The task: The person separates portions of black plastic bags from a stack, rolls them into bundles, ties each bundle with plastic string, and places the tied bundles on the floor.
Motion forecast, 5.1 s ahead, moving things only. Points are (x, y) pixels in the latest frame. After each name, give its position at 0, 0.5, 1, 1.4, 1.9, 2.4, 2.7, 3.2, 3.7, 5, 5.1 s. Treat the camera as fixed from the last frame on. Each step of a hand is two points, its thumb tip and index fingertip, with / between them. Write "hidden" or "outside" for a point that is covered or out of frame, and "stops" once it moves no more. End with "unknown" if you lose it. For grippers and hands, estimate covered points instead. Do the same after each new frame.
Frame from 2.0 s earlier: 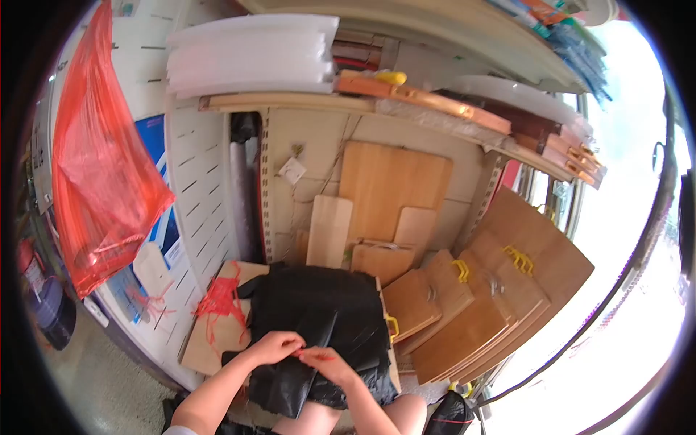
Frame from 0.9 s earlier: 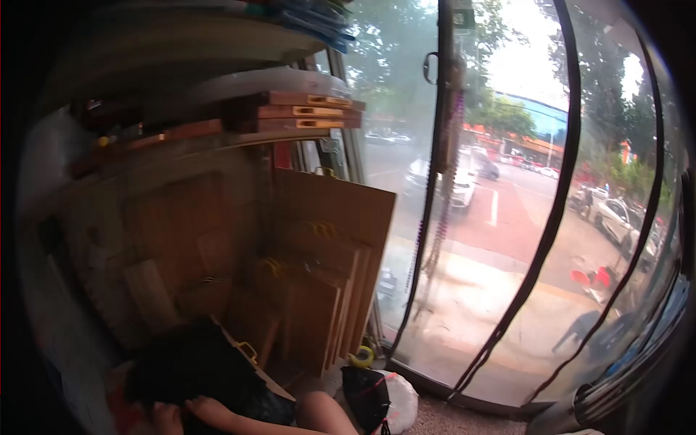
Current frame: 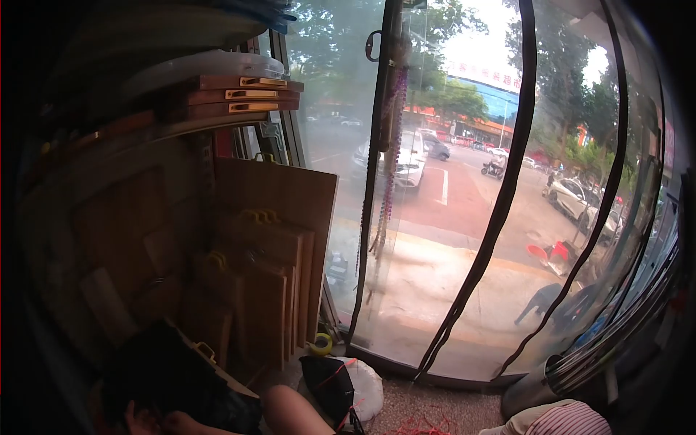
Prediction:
black plastic bag bundle: (159, 425) (169, 430) (171, 434) outside outside outside outside outside outside hidden hidden
red plastic string: hidden hidden hidden (168, 427) (168, 429) (165, 431) outside outside outside hidden hidden
left hand: (139, 415)/(145, 414) (162, 427)/(161, 422) (166, 430)/(164, 426) (169, 433)/(167, 432) (168, 434)/(163, 432) outside/(160, 432) outside outside outside outside outside
right hand: (161, 421)/(165, 426) (162, 420)/(161, 426) (164, 420)/(165, 426) (168, 423)/(168, 429) (172, 428)/(171, 426) (174, 432)/(171, 432) (174, 434)/outside outside/(187, 431) outside outside outside

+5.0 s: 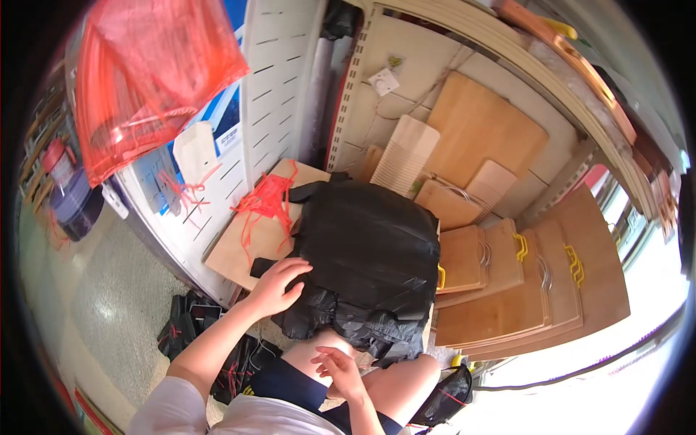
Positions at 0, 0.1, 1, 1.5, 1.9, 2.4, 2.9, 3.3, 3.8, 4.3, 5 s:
black plastic bag bundle: (364, 252) (364, 252) (376, 249) (372, 257) (370, 257) (371, 253) (382, 251) (380, 257) (380, 264) (380, 260) (377, 255)
left hand: (301, 287)/(307, 269) (317, 279)/(324, 262) (293, 284)/(304, 277) (288, 280)/(284, 268) (291, 290)/(286, 288) (315, 252)/(322, 248) (318, 235)/(322, 232) (285, 267)/(292, 261) (280, 293)/(286, 285) stops
right hand: (323, 357)/(317, 350) (338, 353)/(332, 345) (400, 307)/(398, 300) (415, 322)/(425, 312) (418, 312)/(428, 302) (377, 320)/(374, 313) (336, 305)/(336, 286) (405, 315)/(422, 308) (421, 332)/(433, 328) (423, 298)/(424, 282) (397, 302)/(406, 293)

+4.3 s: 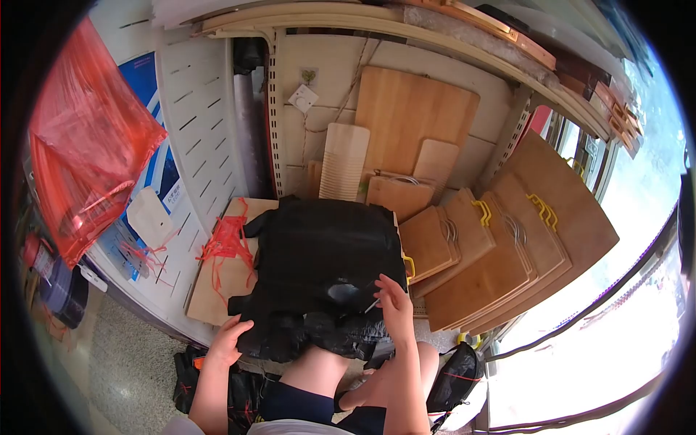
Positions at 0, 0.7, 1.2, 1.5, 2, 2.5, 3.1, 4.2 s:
black plastic bag bundle: (326, 269) (325, 264) (328, 262) (325, 264) (327, 256) (323, 259) (318, 260) (316, 284)
left hand: (251, 323)/(254, 315) (250, 319)/(253, 312) (276, 270)/(290, 275) (265, 307)/(274, 297) (276, 298)/(286, 289) (273, 309)/(280, 301) (286, 290)/(281, 275) (296, 317)/(299, 310)
right hand: (382, 292)/(381, 276) (363, 302)/(370, 291) (370, 299)/(372, 283) (378, 317)/(370, 296) (372, 313)/(367, 297) (362, 322)/(359, 306) (367, 315)/(364, 293) (357, 339)/(354, 341)

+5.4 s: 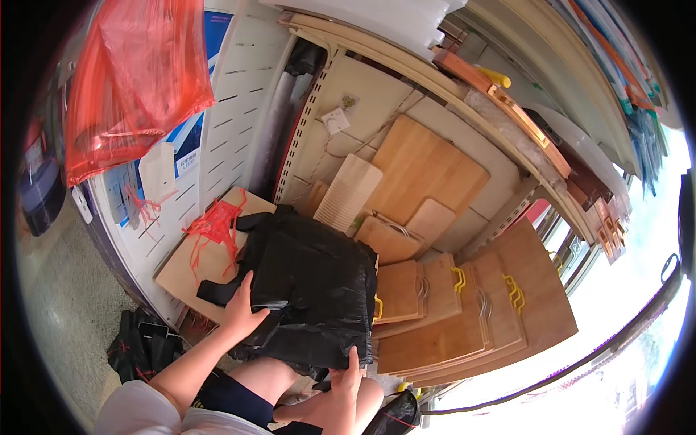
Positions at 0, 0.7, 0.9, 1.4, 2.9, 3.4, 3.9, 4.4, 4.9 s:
black plastic bag bundle: (308, 310) (302, 305) (296, 305) (294, 311) (281, 315) (289, 323) (252, 313) (266, 348) (297, 353)
left hand: (269, 312)/(259, 284) (297, 307)/(301, 297) (290, 298)/(293, 277) (293, 317)/(295, 292) (282, 370)/(271, 342) (263, 333)/(263, 316) (246, 321)/(250, 311) (236, 298)/(238, 293) (186, 259)/(186, 259)
right hand: (352, 349)/(352, 342) (312, 343)/(314, 318) (287, 352)/(287, 323) (303, 342)/(312, 340) (266, 333)/(291, 320) (276, 367)/(275, 351) (267, 374)/(271, 358) (269, 376)/(273, 365) (294, 375)/(300, 365)

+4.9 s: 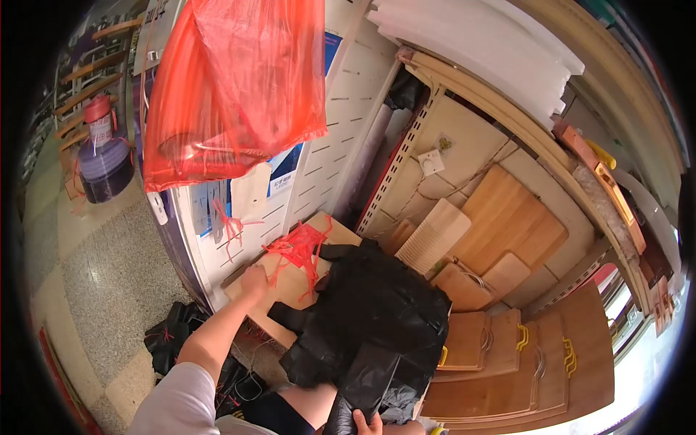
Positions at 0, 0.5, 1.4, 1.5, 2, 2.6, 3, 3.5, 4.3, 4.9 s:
black plastic bag bundle: (362, 391) (388, 398) (384, 367) (382, 359) (376, 365) (372, 372) (363, 379) (364, 372) (358, 377) (357, 374)
red plastic string: (276, 272) (350, 283) (429, 377) (428, 371) (408, 356) (394, 357) (368, 356) (372, 358) (381, 353) (371, 349)
left hand: (262, 277)/(261, 277) (302, 269)/(311, 265) (386, 357)/(385, 350) (383, 352)/(381, 345) (352, 343)/(354, 340) (397, 351)/(404, 345) (373, 352)/(377, 354) (356, 347)/(355, 346) (370, 362)/(374, 361) (367, 360)/(369, 356)
right hand: (356, 413)/(361, 403) (383, 412)/(387, 406) (396, 368)/(398, 357) (405, 363)/(411, 354) (403, 362)/(414, 352) (380, 358)/(374, 354) (383, 360)/(383, 359) (389, 368)/(388, 367) (374, 359)/(367, 359) (370, 361)/(369, 358)

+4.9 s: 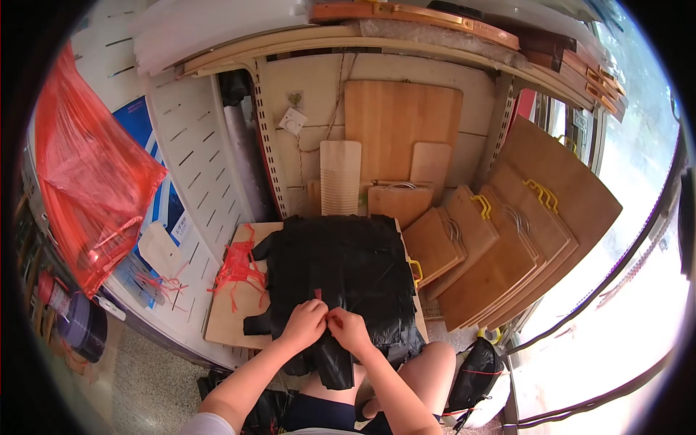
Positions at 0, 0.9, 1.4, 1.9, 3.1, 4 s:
black plastic bag bundle: (329, 335) (328, 326) (316, 344) (252, 415) hidden hidden
red plastic string: (323, 307) (328, 320) (318, 338) (246, 416) hidden hidden
loose black plastic bags: hidden hidden hidden (322, 284) (322, 284) (340, 277)
left hand: (325, 318)/(324, 314) (308, 324)/(301, 320) (308, 377)/(307, 365) (222, 434)/(228, 429) (271, 357)/(265, 335) (296, 296)/(295, 288)
right hand: (331, 317)/(329, 315) (346, 328)/(357, 323) (316, 382)/(317, 380) (311, 382)/(308, 379) (318, 384)/(311, 384) (320, 386)/(312, 384)

